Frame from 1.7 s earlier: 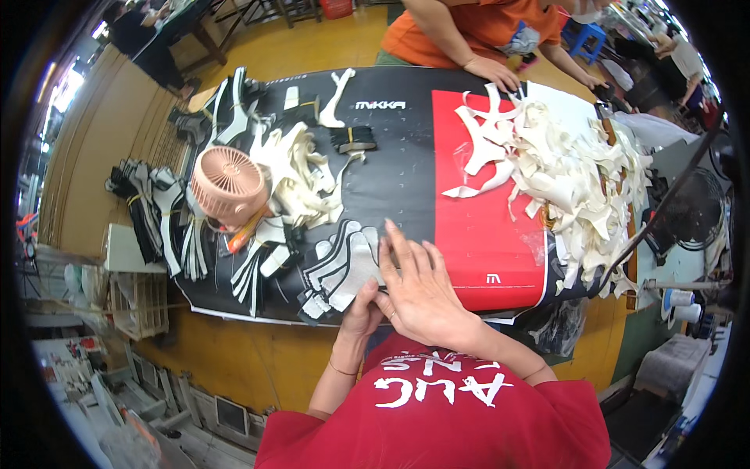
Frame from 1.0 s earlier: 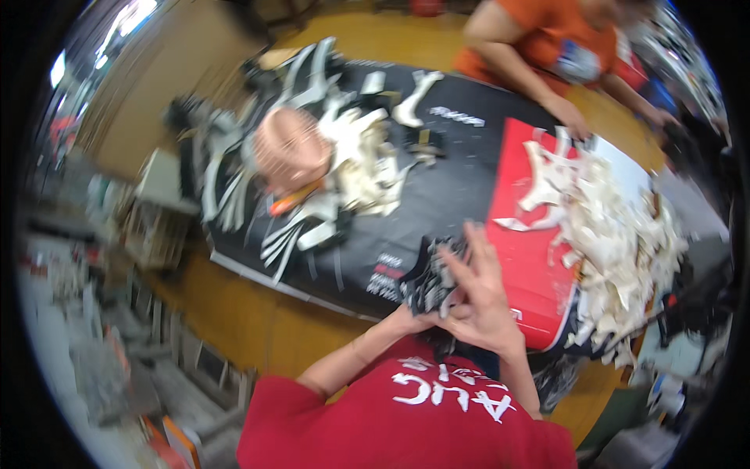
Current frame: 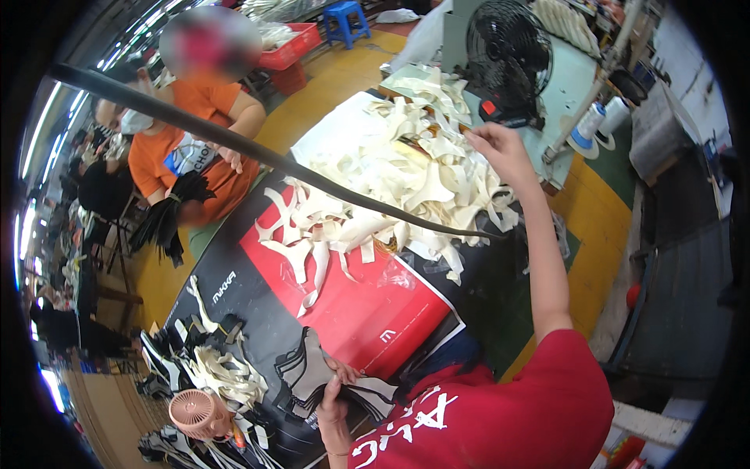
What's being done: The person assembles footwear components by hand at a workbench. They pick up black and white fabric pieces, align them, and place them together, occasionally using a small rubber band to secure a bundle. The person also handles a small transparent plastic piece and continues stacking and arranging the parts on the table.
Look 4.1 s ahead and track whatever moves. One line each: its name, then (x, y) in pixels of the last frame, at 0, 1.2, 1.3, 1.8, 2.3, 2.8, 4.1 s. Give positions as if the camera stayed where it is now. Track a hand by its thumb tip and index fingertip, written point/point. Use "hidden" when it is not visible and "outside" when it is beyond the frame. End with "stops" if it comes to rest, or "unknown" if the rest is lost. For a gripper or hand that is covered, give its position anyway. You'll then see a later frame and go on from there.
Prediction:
stack of grey and black Y-shaped shoe pieces: (322, 378) (318, 380) (318, 380) (308, 390) (306, 389) (311, 391) (382, 357)
left hand: (335, 382)/(334, 364) (347, 377)/(340, 363) (346, 374)/(338, 360) (336, 387)/(328, 372) (332, 388)/(322, 371) (333, 389)/(324, 373) (410, 364)/(401, 343)
right hand: (469, 139)/(469, 141) (494, 96)/(477, 87) (513, 133)/(481, 129) (392, 217)/(397, 185) (411, 174)/(411, 176) (454, 146)/(462, 148) (392, 397)/(325, 340)

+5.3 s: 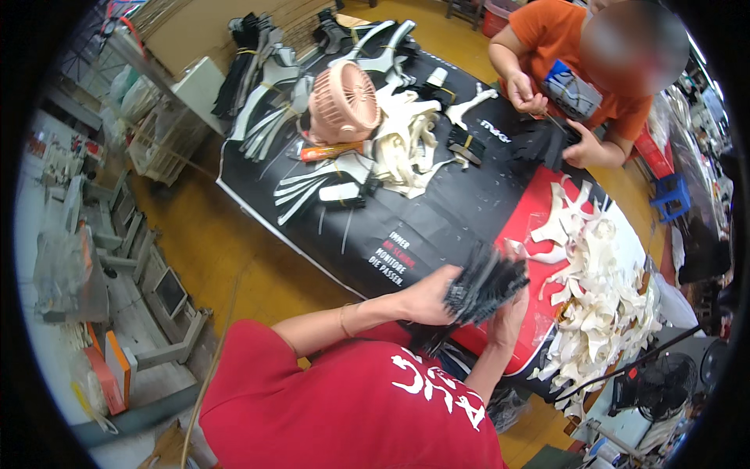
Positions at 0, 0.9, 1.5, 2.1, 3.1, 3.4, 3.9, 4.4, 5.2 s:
stack of grey and black Y-shaped shoe pieces: (480, 288) (470, 277) (469, 288) (466, 286) (467, 290) (464, 286) (465, 284) (464, 275) (464, 268)
yellow rubber band: hidden (431, 268) (425, 287) (469, 284) (470, 288) (468, 285) (465, 282) (464, 275) (467, 269)
banded bundle of narrow grey and black shoe pieces: (328, 178) (328, 178) (328, 178) (328, 178) (342, 170) (335, 176) stops
left hand: (469, 316)/(481, 299) (457, 290)/(466, 254) (440, 297)/(453, 260) (367, 219)/(362, 189) (321, 162)/(333, 170) (350, 183)/(344, 171) (395, 229)/(395, 214) (409, 244)/(406, 244) (410, 226)/(395, 220)
right hand: (499, 275)/(526, 245) (522, 302)/(526, 280) (490, 334)/(512, 268) (486, 285)/(512, 268) (490, 293)/(516, 274) (485, 289)/(513, 270) (482, 286)/(511, 267) (479, 283)/(512, 261) (484, 273)/(512, 253)

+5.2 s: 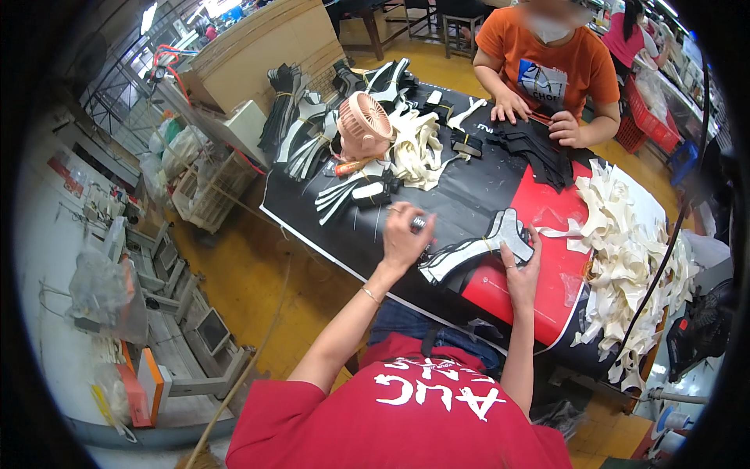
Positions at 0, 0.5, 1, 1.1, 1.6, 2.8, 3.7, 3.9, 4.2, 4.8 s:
stack of grey and black Y-shaped shoe pieces: (484, 245) (484, 248) (485, 257) (485, 257) (485, 253) (486, 254) (470, 215) stops
yellow rubber band: (486, 244) (485, 248) (489, 256) (489, 257) (486, 253) (487, 254) (474, 215) stops
thick stack of grey and black shoe pieces: (389, 86) (389, 86) (389, 86) (389, 86) (389, 86) (389, 86) (389, 86) (389, 86) (389, 86) (388, 107)
left hand: (431, 215)/(417, 213) (362, 186)/(359, 196) (347, 192)/(353, 201) (350, 193)/(354, 202) (379, 192)/(374, 187) (365, 221)/(356, 179) (380, 223)/(368, 191) (382, 227)/(372, 196) (385, 229)/(376, 202) (391, 230)/(384, 210)
right hand: (503, 246)/(527, 227) (503, 251)/(527, 232) (507, 262)/(531, 240) (508, 263)/(533, 240) (505, 260)/(532, 237) (507, 258)/(532, 236) (487, 166)/(492, 146) (442, 111)/(434, 98) (404, 84)/(394, 78) (389, 100)/(379, 91)

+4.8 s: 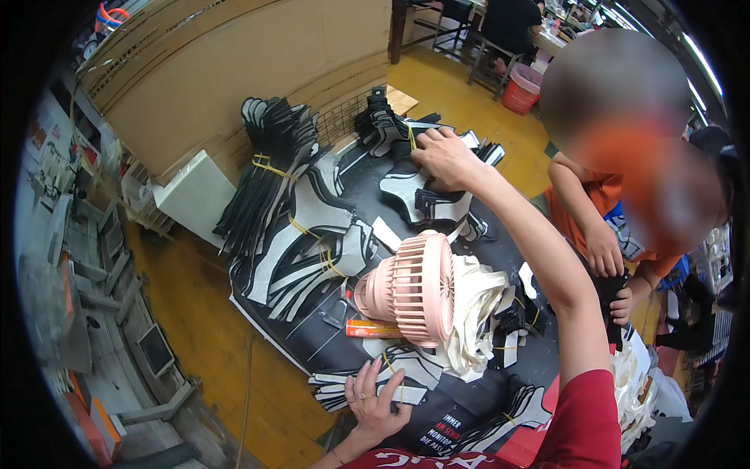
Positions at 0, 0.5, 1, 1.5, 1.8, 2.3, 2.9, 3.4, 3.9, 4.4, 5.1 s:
stack of grey and black Y-shaped shoe pieces: (510, 420) (510, 420) (510, 420) (510, 420) (510, 420) (510, 420) (510, 420) (507, 415) (500, 423) (495, 444) (485, 462)
yellow rubber band: (511, 419) (511, 419) (511, 419) (511, 419) (511, 419) (511, 419) (511, 419) (506, 413) (500, 420) (467, 447) (453, 466)
thick stack of grey and black shoe pieces: (431, 193) (496, 103) (526, 365) (449, 459) outside (450, 464) (391, 377) (444, 126) (443, 174) stops
left hand: (404, 393)/(400, 370) (400, 390)/(398, 363) (427, 451)/(405, 403) (463, 452)/(461, 441) (450, 461)/(448, 448) (449, 461)/(445, 448) (377, 411)/(384, 361) (425, 143)/(425, 111) (453, 175)/(455, 121) (472, 444)/(480, 416) (470, 456)/(475, 434)
right hand: (435, 181)/(425, 161) (491, 136)/(520, 107) (529, 409)/(554, 371) outside/(525, 438) (506, 460)/(495, 450) (505, 450)/(492, 441) (512, 435)/(517, 425) (512, 426)/(543, 402) (508, 430)/(535, 409) outside/(518, 466) outside/(529, 460)

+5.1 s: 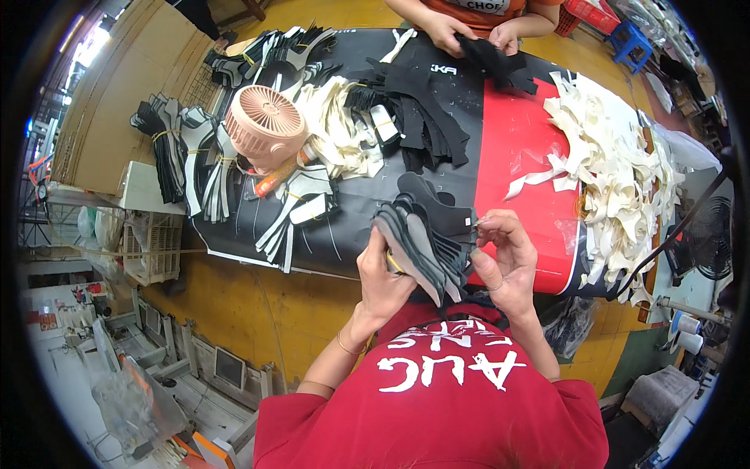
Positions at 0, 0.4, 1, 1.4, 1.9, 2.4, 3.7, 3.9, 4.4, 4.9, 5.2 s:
stack of grey and black Y-shaped shoe pieces: (424, 244) (448, 215) (441, 216) (441, 215) (448, 204) stops
yellow rubber band: (394, 264) (414, 241) (439, 212) stops
banded bundle of narrow grey and black shoe pieces: (295, 197) (295, 197) (306, 193) (246, 212) (371, 275) (387, 286) (392, 278) (392, 277) (391, 273) (410, 263) (412, 244)
left hand: (427, 253)/(403, 220) (456, 247)/(415, 192) (312, 204)/(293, 176) (262, 226)/(232, 194) (388, 275)/(372, 216) (421, 293)/(379, 233) (385, 292)/(377, 235) (386, 291)/(378, 233) (389, 285)/(379, 232) (413, 277)/(392, 224) (430, 256)/(411, 218)
right hand: (468, 257)/(480, 223) (499, 208)/(491, 200) (429, 240)/(430, 231) (407, 255)/(404, 243) (398, 274)/(399, 221) (428, 272)/(419, 232) (430, 265)/(421, 233) (430, 265)/(421, 231) (430, 266)/(421, 229) (467, 226)/(466, 202) (454, 206)/(470, 179)

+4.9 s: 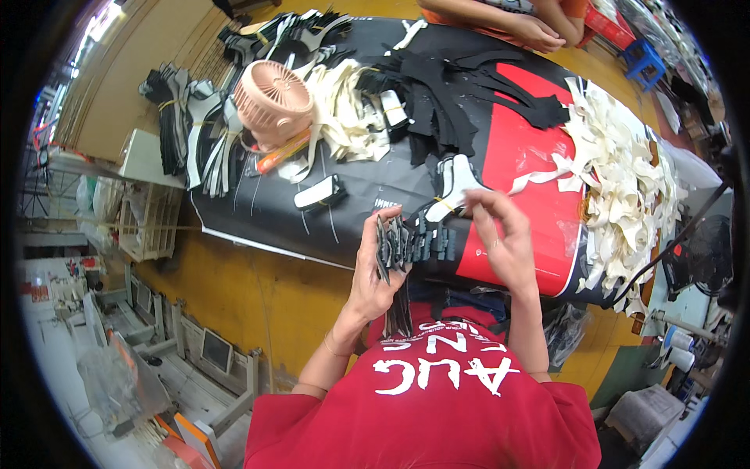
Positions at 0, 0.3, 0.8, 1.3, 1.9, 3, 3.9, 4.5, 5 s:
yellow rubber band: (444, 203) (439, 206) (433, 216) (432, 220) (432, 214) (434, 215) (446, 200) (446, 200) hidden
banded bundle of narrow grey and black shoe pieces: (410, 246) (411, 232) (375, 258) (370, 268) (372, 263) (369, 270) (379, 262) (392, 248) (392, 248)
small banded bundle of white and black tabs: (319, 193) (319, 193) (319, 193) (319, 193) (319, 193) (319, 193) (319, 193) (319, 193) (335, 194)
left hand: (412, 263)/(394, 208) (430, 245)/(413, 205) (411, 256)/(391, 224) (408, 265)/(385, 230) (410, 257)/(392, 233) (409, 262)/(387, 237) (419, 258)/(406, 234) (472, 222)/(430, 156) (356, 206)/(334, 183)
right hand: (471, 215)/(470, 192) (457, 197)/(475, 172) (456, 239)/(459, 224) (453, 250)/(454, 244) (457, 260)/(449, 241) (449, 268)/(442, 260) (456, 244)/(472, 225) (529, 198)/(515, 181) (462, 236)/(496, 208)

